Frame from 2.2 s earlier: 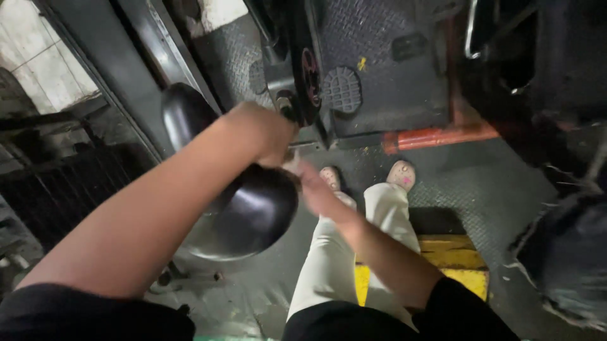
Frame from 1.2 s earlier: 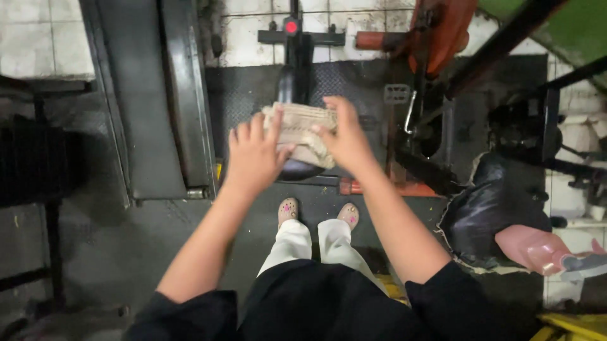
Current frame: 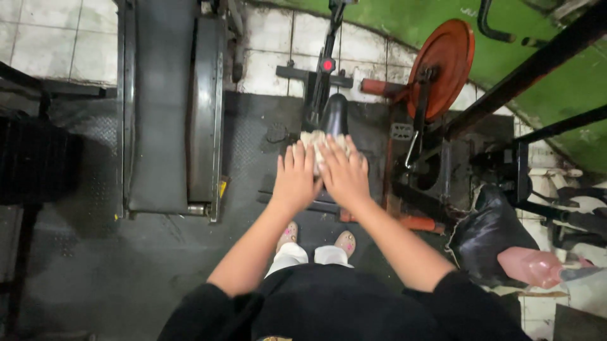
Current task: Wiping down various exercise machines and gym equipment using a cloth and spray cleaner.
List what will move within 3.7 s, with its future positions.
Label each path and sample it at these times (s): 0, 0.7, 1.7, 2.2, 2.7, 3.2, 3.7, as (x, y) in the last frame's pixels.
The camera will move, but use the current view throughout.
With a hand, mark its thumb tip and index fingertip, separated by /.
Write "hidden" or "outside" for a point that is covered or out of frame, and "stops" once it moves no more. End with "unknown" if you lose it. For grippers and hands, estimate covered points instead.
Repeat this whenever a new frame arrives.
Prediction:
beige waffle-weave cloth: (318, 152) (320, 132) (208, 171) (98, 158) (111, 67) outside outside
left hand: (321, 179)/(309, 145) (318, 190)/(305, 133) (193, 176)/(195, 167) (71, 142)/(75, 127) (85, 63)/(110, 64) outside outside
right hand: (322, 167)/(321, 145) (318, 142)/(313, 124) (213, 168)/(220, 163) (102, 171)/(124, 151) (102, 64)/(112, 54) outside outside

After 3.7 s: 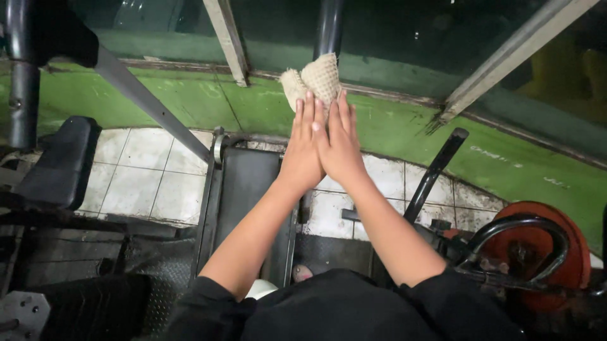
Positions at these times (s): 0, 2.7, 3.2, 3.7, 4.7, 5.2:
beige waffle-weave cloth: (313, 85) (363, 39) (361, 38) outside outside outside
left hand: (327, 137)/(314, 101) (366, 1)/outside (366, 1)/outside (358, 6)/outside outside unknown

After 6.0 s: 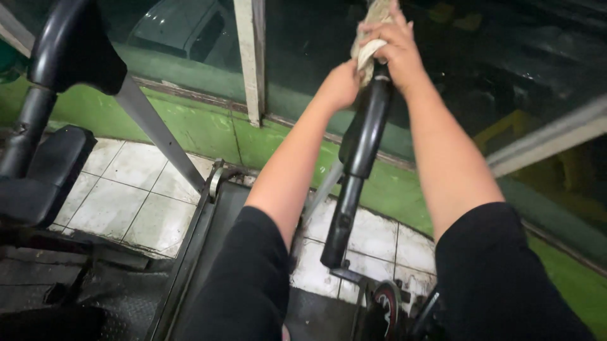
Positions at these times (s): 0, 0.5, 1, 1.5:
beige waffle-weave cloth: (374, 38) (367, 92) (337, 197) (332, 249)
left hand: (360, 70)/(361, 63) (349, 127)/(352, 120) (320, 233)/(325, 220) (322, 268)/(325, 259)
right hand: (376, 55)/(364, 42) (382, 126)/(361, 111) (339, 246)/(322, 230) (323, 285)/(313, 273)

